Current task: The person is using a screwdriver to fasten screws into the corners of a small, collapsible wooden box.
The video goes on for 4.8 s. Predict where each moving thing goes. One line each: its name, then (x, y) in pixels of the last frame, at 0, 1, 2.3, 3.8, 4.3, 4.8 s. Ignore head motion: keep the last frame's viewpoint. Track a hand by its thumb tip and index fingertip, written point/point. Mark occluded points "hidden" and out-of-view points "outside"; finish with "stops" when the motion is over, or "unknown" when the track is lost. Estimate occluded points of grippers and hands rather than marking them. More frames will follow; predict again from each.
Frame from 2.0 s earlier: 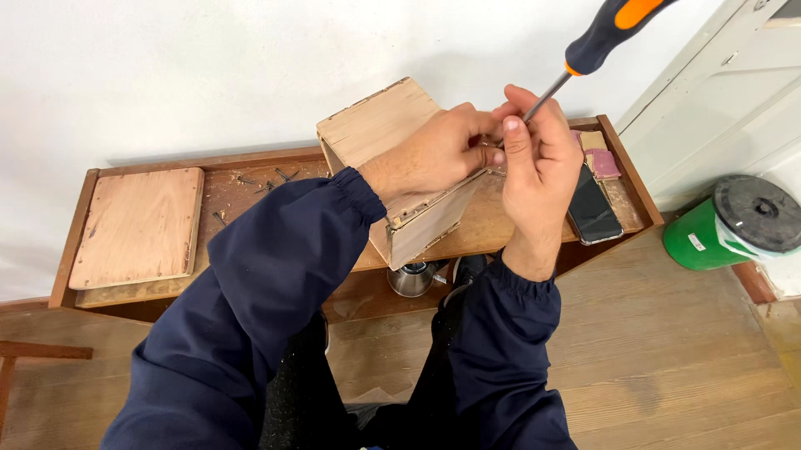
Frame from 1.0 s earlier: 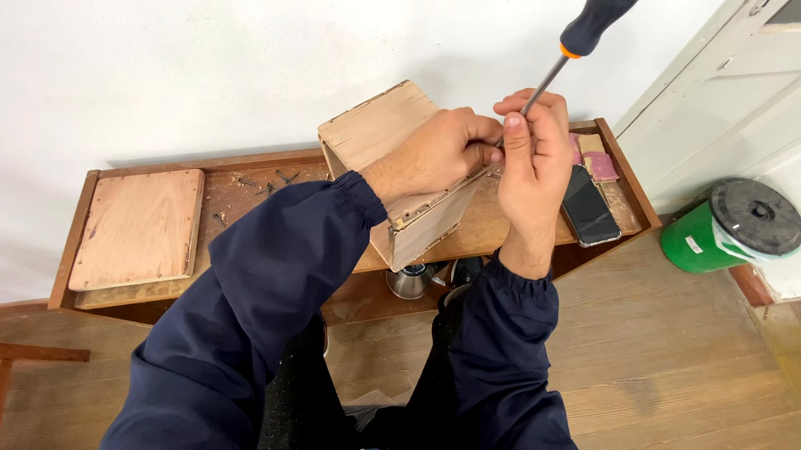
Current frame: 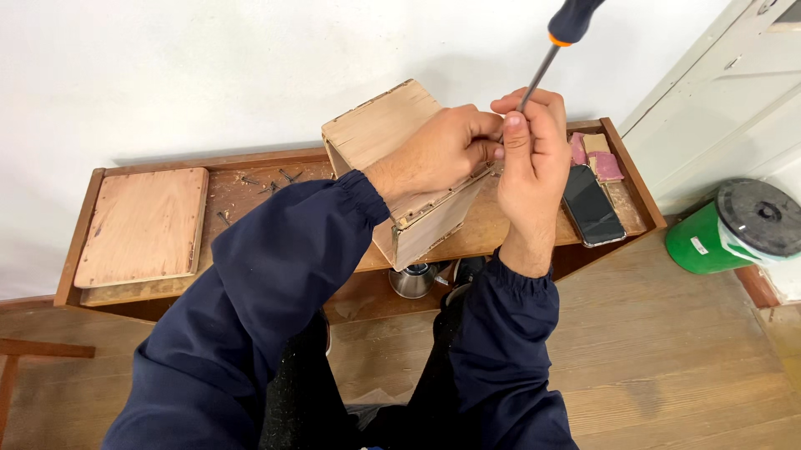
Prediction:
screwdriver with black and orange handle: (557, 44) (544, 46) (543, 30) (636, 70) (604, 69) (601, 77)
square plywood panel: (389, 134) (389, 134) (389, 134) (389, 134) (309, 195) (134, 238)
left hand: (512, 152)/(510, 146) (512, 154)/(519, 146) (511, 161)/(501, 144) (345, 181)/(371, 190) (285, 214)/(297, 223) (127, 261)/(134, 271)
right hand: (519, 111)/(493, 104) (517, 111)/(487, 118) (514, 109)/(487, 114) (536, 130)/(518, 132) (518, 127)/(508, 138) (518, 131)/(509, 140)

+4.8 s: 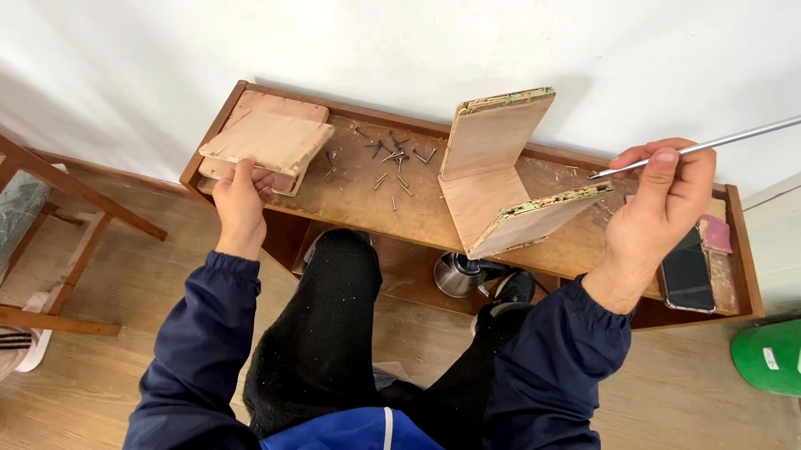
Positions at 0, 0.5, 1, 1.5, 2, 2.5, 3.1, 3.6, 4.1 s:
screwdriver with black and orange handle: (793, 120) outside outside outside outside (758, 115) (637, 102) (633, 103) (623, 99)
open plywood box frame: (498, 181) (498, 181) (504, 177) (542, 150) (581, 166) (539, 161) (543, 143) stops
square plywood panel: (268, 141) (281, 126) stops
left hand: (250, 160)/(252, 171) (365, 192)/(364, 187) (499, 263)/(498, 226) (509, 216)/(519, 209) (483, 95)/(542, 101) (445, 116)/(484, 113) (491, 182)/(485, 200) (448, 156)/(456, 177) (527, 197)/(530, 187)
right hand: (672, 150)/(651, 159) (684, 152)/(663, 162) (699, 164)/(676, 172) (748, 193)/(718, 198) (709, 188)/(677, 191) (636, 174)/(612, 177) (561, 167)/(550, 177) (560, 166)/(551, 176) (551, 166)/(546, 173)

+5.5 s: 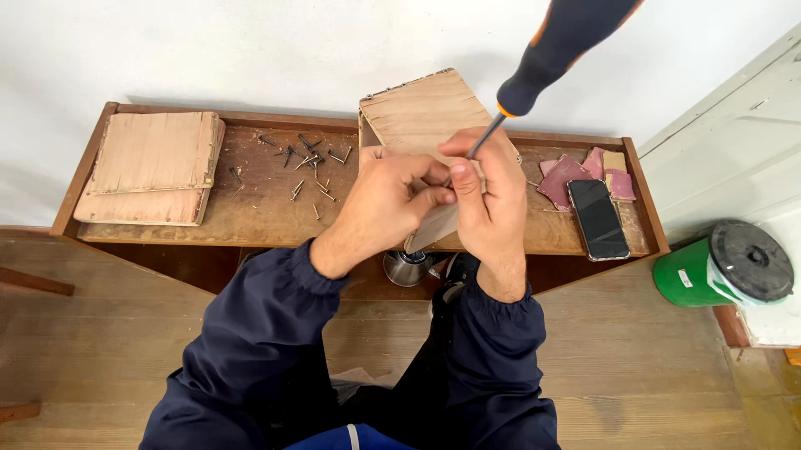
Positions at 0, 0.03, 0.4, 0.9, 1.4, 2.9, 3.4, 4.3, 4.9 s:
screwdriver with black and orange handle: (504, 112) (506, 111) (547, 121) (602, 146) (593, 140) (537, 113) (526, 94) (515, 94) (505, 100)
small metal screw: hidden hidden (445, 190) (437, 199) (430, 197) hidden hidden (307, 176) (307, 176)
small metal screw: hidden hidden hidden hidden hidden (446, 191) (448, 190) (462, 177) (462, 177)
left hand: (459, 200)/(449, 189) (462, 201)/(446, 187) (463, 201)/(452, 190) (435, 207)/(433, 198) (439, 205)/(433, 193) (432, 185)/(418, 177) (315, 160)/(309, 159) (471, 186)/(461, 183) (472, 189)/(457, 180)
right hand: (462, 157)/(443, 147) (464, 157)/(445, 144) (486, 153)/(480, 120) (564, 152)/(526, 134) (554, 143)/(521, 131) (463, 157)/(493, 101) (476, 141)/(490, 93) (475, 136)/(475, 113) (475, 142)/(460, 129)

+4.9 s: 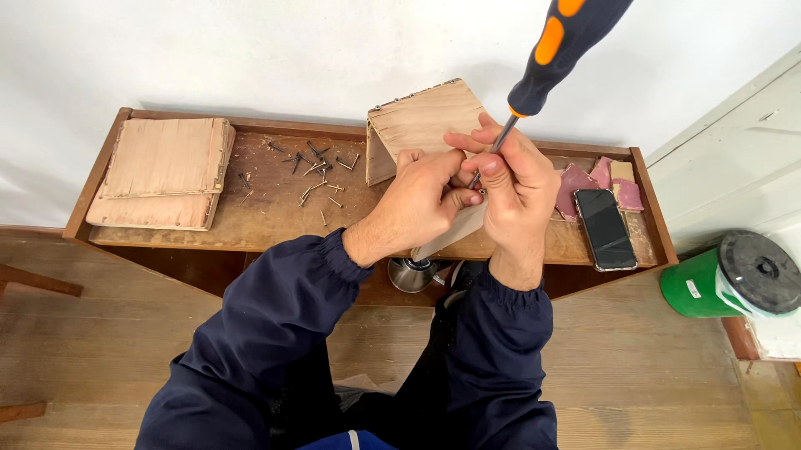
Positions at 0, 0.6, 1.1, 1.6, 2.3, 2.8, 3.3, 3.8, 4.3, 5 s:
screwdriver with black and orange handle: (516, 114) (515, 108) (531, 115) (531, 107) (527, 112) (527, 106) (524, 112) (536, 106) (542, 93) (549, 110)
left hand: (480, 200)/(466, 190) (485, 200)/(467, 187) (485, 205)/(478, 194) (487, 201)/(474, 191) (481, 200)/(473, 190) (478, 200)/(470, 198) (485, 205)/(474, 191) (485, 202)/(480, 193) stops
right hand: (485, 154)/(470, 141) (467, 153)/(479, 132) (492, 150)/(478, 151) (499, 150)/(471, 141) (480, 150)/(479, 128) (488, 149)/(485, 117) (482, 151)/(469, 141) (499, 152)/(471, 140) (510, 146)/(486, 115) (491, 145)/(493, 121)

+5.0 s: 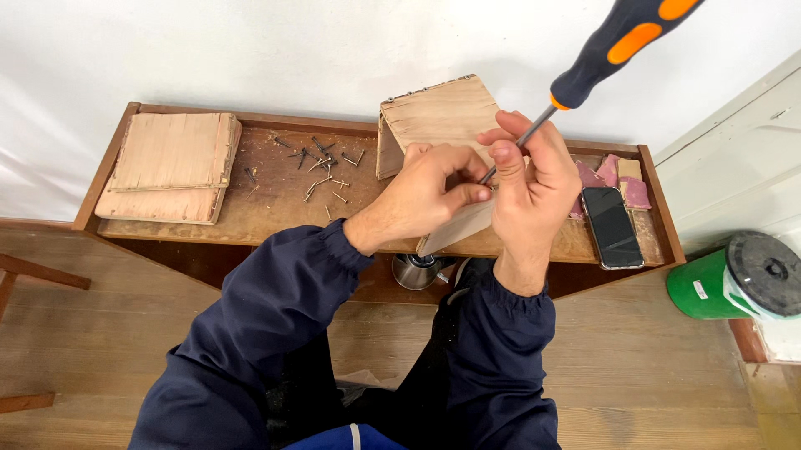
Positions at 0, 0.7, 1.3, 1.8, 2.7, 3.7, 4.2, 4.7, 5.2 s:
screwdriver with black and orange handle: (557, 104) (550, 94) (554, 94) (578, 78) (658, 101) (628, 103) (602, 97) (582, 93) (583, 95)
left hand: (492, 196)/(486, 182) (490, 197)/(483, 184) (491, 195)/(486, 176) (488, 188)/(496, 186) (486, 193)/(479, 188) (361, 177)/(349, 179) (511, 181)/(522, 157) (518, 181)/(518, 174) (520, 188)/(512, 169)
right hand: (498, 140)/(500, 115) (497, 136)/(501, 112) (497, 142)/(505, 114) (504, 135)/(516, 104) (574, 141)/(558, 109) (555, 137)/(547, 116) (539, 134)/(534, 106) (530, 134)/(549, 110) (551, 130)/(531, 120)

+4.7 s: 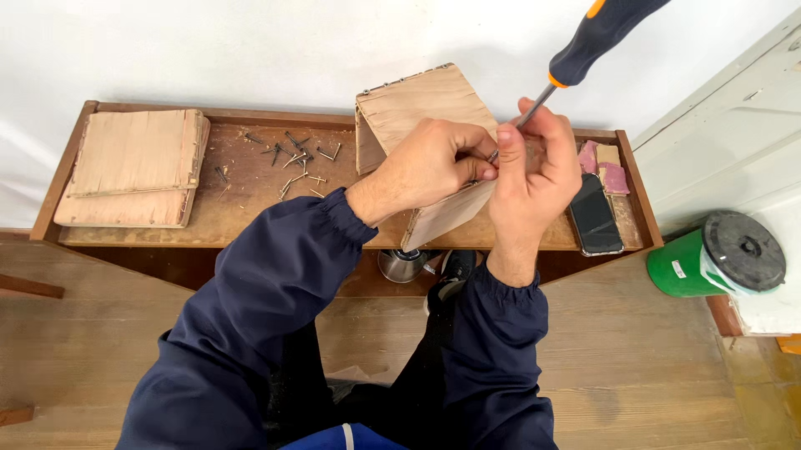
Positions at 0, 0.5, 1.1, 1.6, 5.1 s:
screwdriver with black and orange handle: (556, 82) (557, 84) (604, 47) (561, 66) hidden
left hand: (496, 175)/(496, 166) (498, 181)/(489, 162) (505, 181)/(477, 170) (481, 162)/(505, 171) (485, 162)/(466, 161)
right hand: (505, 126)/(523, 101) (526, 121)/(506, 111) outside outside unknown

